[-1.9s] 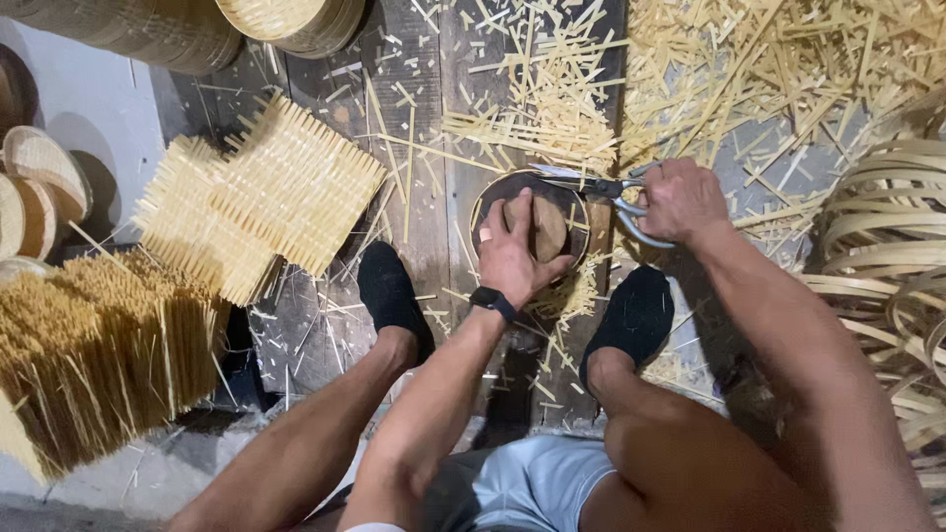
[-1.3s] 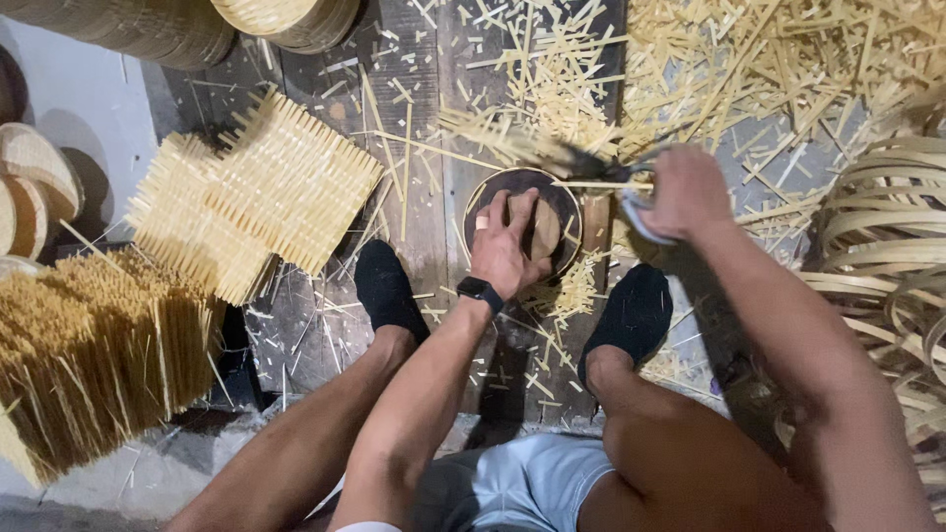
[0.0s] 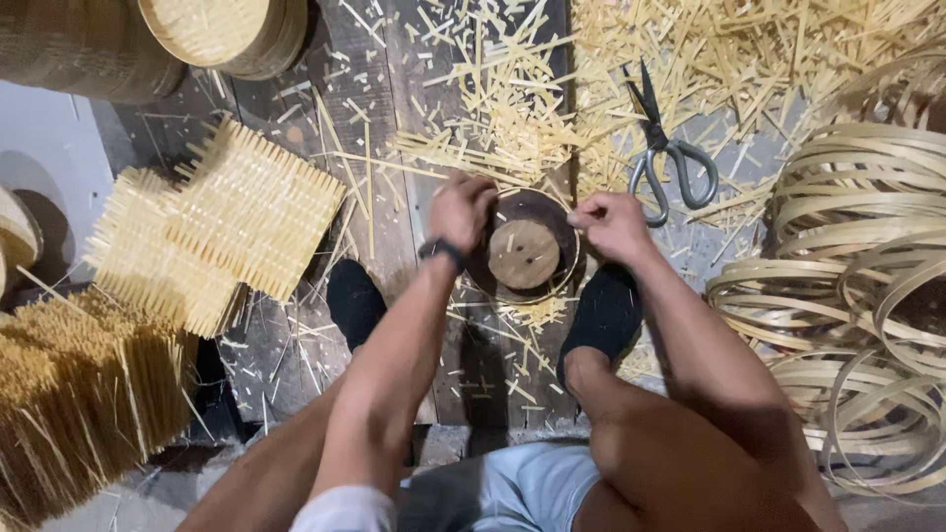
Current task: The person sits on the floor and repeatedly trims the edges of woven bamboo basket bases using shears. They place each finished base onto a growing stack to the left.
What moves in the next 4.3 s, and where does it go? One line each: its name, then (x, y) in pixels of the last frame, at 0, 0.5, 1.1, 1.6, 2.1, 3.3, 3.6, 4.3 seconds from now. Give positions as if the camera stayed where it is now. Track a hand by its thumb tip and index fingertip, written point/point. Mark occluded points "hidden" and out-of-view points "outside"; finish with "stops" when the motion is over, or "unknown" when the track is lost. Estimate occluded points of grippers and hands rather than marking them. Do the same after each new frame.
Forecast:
dark round wooden mold: (523, 247) (523, 242) (518, 223) (540, 220) (577, 226) (493, 224) (502, 215) (494, 214)
round woven bamboo base: (523, 244) (522, 241) (517, 225) (527, 212) (473, 212) hidden hidden hidden
woven bamboo mat: (257, 207) (257, 207) (257, 207) (257, 207) (257, 207) (257, 207) (252, 197) (207, 185)
left hand: (490, 192)/(486, 183) (471, 248)/(465, 253) (495, 265)/(501, 271) (506, 244)/(491, 211) (409, 196)/(426, 208) (406, 223)/(392, 203) (309, 226)/(303, 221) (259, 215)/(263, 208)
right hand: (572, 216)/(578, 212) (572, 238)/(578, 240) (563, 247)/(569, 252) (523, 243)/(564, 210) (609, 240)/(583, 216) (539, 228)/(534, 231) (558, 237)/(553, 248) (577, 232)/(562, 240)

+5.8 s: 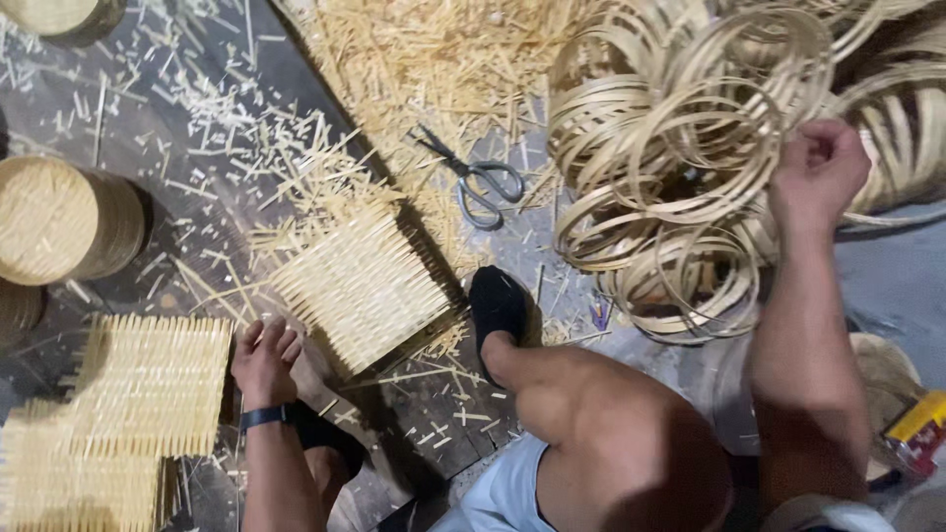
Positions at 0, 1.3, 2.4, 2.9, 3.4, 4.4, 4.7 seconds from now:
thin bamboo hoop: hidden (410, 348) (316, 269) (354, 272) (371, 277) (382, 275) (384, 281)
left hand: (278, 325)/(262, 322) (211, 282)/(285, 333) (221, 297)/(239, 317) (303, 302)/(293, 296) (328, 308)/(319, 308) (339, 303)/(332, 305) (334, 302)/(324, 303)
right hand: (789, 135)/(801, 128) (282, 319)/(306, 312) (359, 180)/(389, 215) (391, 237)/(397, 229) (404, 246)/(407, 236) (412, 241)/(416, 231) (407, 249)/(406, 225)

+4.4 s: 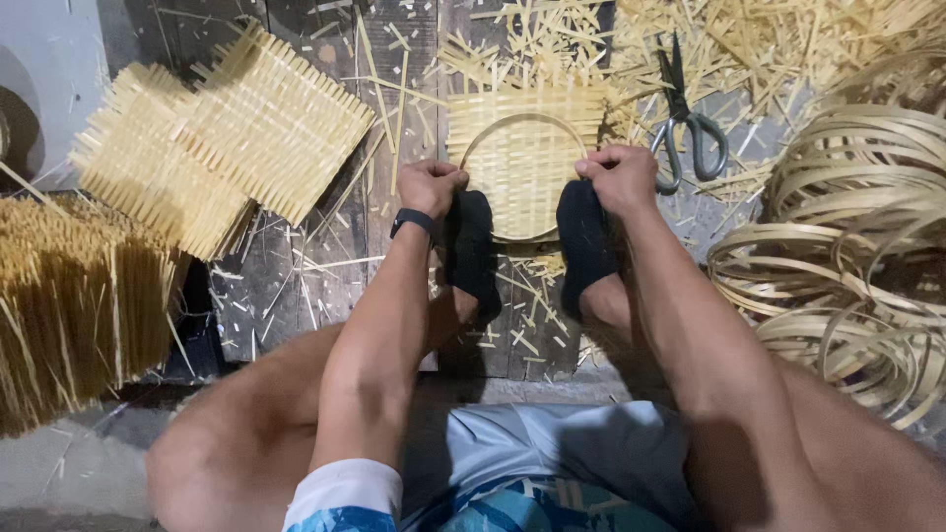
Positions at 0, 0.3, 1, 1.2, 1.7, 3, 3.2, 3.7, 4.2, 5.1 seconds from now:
metal shears: (678, 111) (678, 111) (678, 111) (678, 111) (678, 111) (678, 111) (678, 111) (678, 111) (657, 124) (603, 179)
dark round wooden mold: hidden hidden hidden hidden hidden (505, 185) (518, 185) (531, 187) (532, 176) (532, 175)
woven bamboo mat: (525, 164) (527, 166) (529, 166) (533, 169) (539, 170) (512, 191) (522, 187) (529, 185) (536, 173) (538, 172)
left hand: (463, 175)/(455, 173) (464, 172)/(453, 167) (518, 111)/(515, 108) (520, 114)/(515, 120) (496, 135)/(474, 117) (466, 251)/(473, 234) (429, 211)/(431, 201) (427, 183)/(418, 168) (563, 210)/(517, 151) (547, 219)/(523, 146)
right hand: (580, 165)/(590, 158) (577, 169)/(592, 146) (533, 147)/(533, 132) (546, 108)/(558, 130) (499, 110)/(514, 120) (513, 227)/(528, 147) (482, 225)/(472, 161) (492, 205)/(495, 171) (659, 151)/(690, 131) (610, 201)/(635, 182)

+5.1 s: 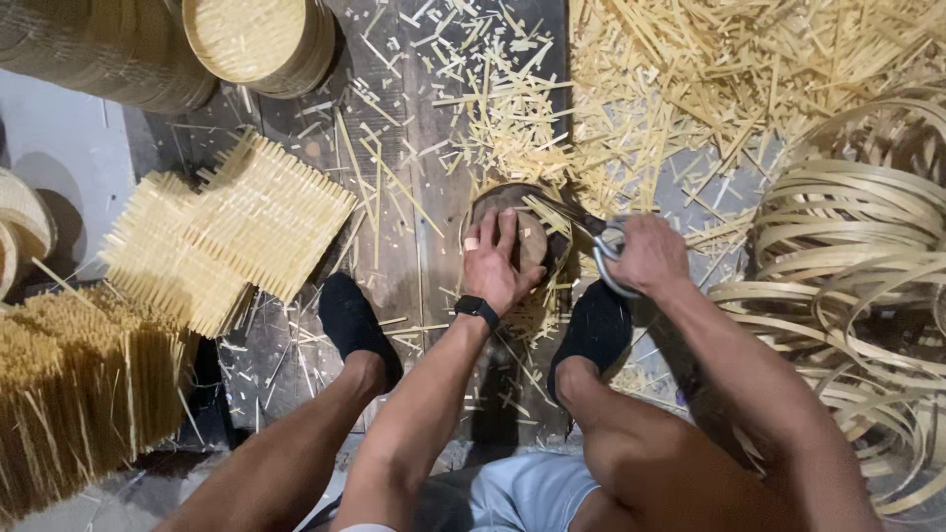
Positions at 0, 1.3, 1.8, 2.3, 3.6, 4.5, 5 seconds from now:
metal shears: (594, 229) (598, 212) (602, 204) (586, 210) (564, 209) (572, 213) (697, 176)
dark round wooden mold: (519, 233) (516, 241) (517, 243) (505, 240) (508, 251) (511, 250) (520, 255)
woven bamboo mat: (519, 235) (516, 243) (517, 244) (505, 242) (508, 252) (511, 252) (520, 255)
left hand: (536, 273)/(508, 208) (535, 276)/(524, 209) (541, 272)/(499, 208) (527, 274)/(494, 212) (519, 294)/(511, 216) (523, 298)/(526, 228) (516, 240)/(484, 216)
right hand: (603, 250)/(629, 229) (618, 224)/(636, 214) (615, 224)/(639, 205) (603, 223)/(627, 216) (586, 225)/(610, 203) (600, 223)/(616, 226) (665, 212)/(730, 191)

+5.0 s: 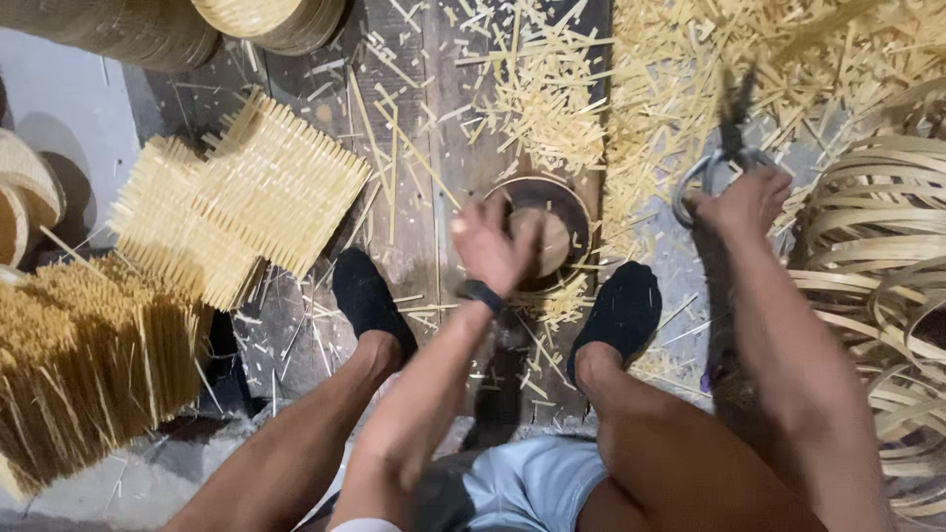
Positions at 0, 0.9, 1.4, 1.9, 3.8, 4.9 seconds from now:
dark round wooden mold: (535, 232) (530, 240) (534, 232) (534, 225) (624, 227) (527, 205)
woven bamboo mat: (535, 232) (550, 238) (543, 235) (540, 229) outside hidden
left hand: (531, 216)/(498, 189) (533, 176)/(531, 166) (480, 219)/(472, 215) (505, 263)/(508, 272) (425, 110)/(421, 102) (331, 219)/(294, 194)
right hand: (691, 188)/(766, 166) (582, 235)/(593, 235) (587, 246)/(596, 251) (579, 246)/(585, 253) (645, 249)/(626, 243) (662, 208)/(675, 195)

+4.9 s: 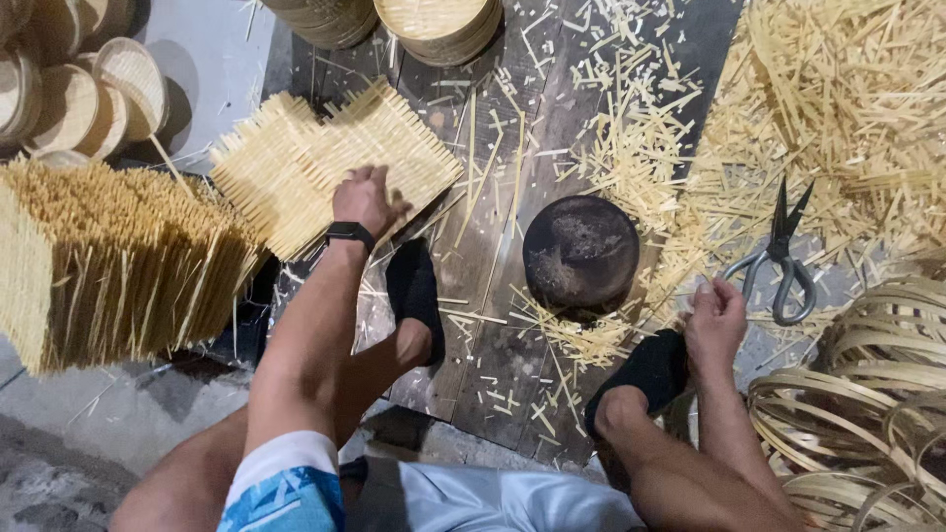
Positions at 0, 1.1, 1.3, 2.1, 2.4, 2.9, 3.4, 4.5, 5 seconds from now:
woven bamboo mat: (377, 155) (590, 254) (580, 251) (611, 258) stops
thin bamboo hoop: hidden hidden hidden hidden hidden outside outside (677, 218) (638, 271)
left hand: (405, 209)/(381, 177) (533, 274)/(528, 244) (519, 245)/(510, 236) (486, 208)/(475, 193) (496, 205)/(487, 189) (519, 209)/(511, 188) (806, 375)/(831, 370) (553, 169)/(578, 191) (576, 185)/(575, 213)
right hand: (705, 288)/(715, 280) (624, 279)/(634, 277) (618, 280)/(629, 281) outside outside outside outside (848, 219)/(779, 231) (754, 229)/(732, 273)

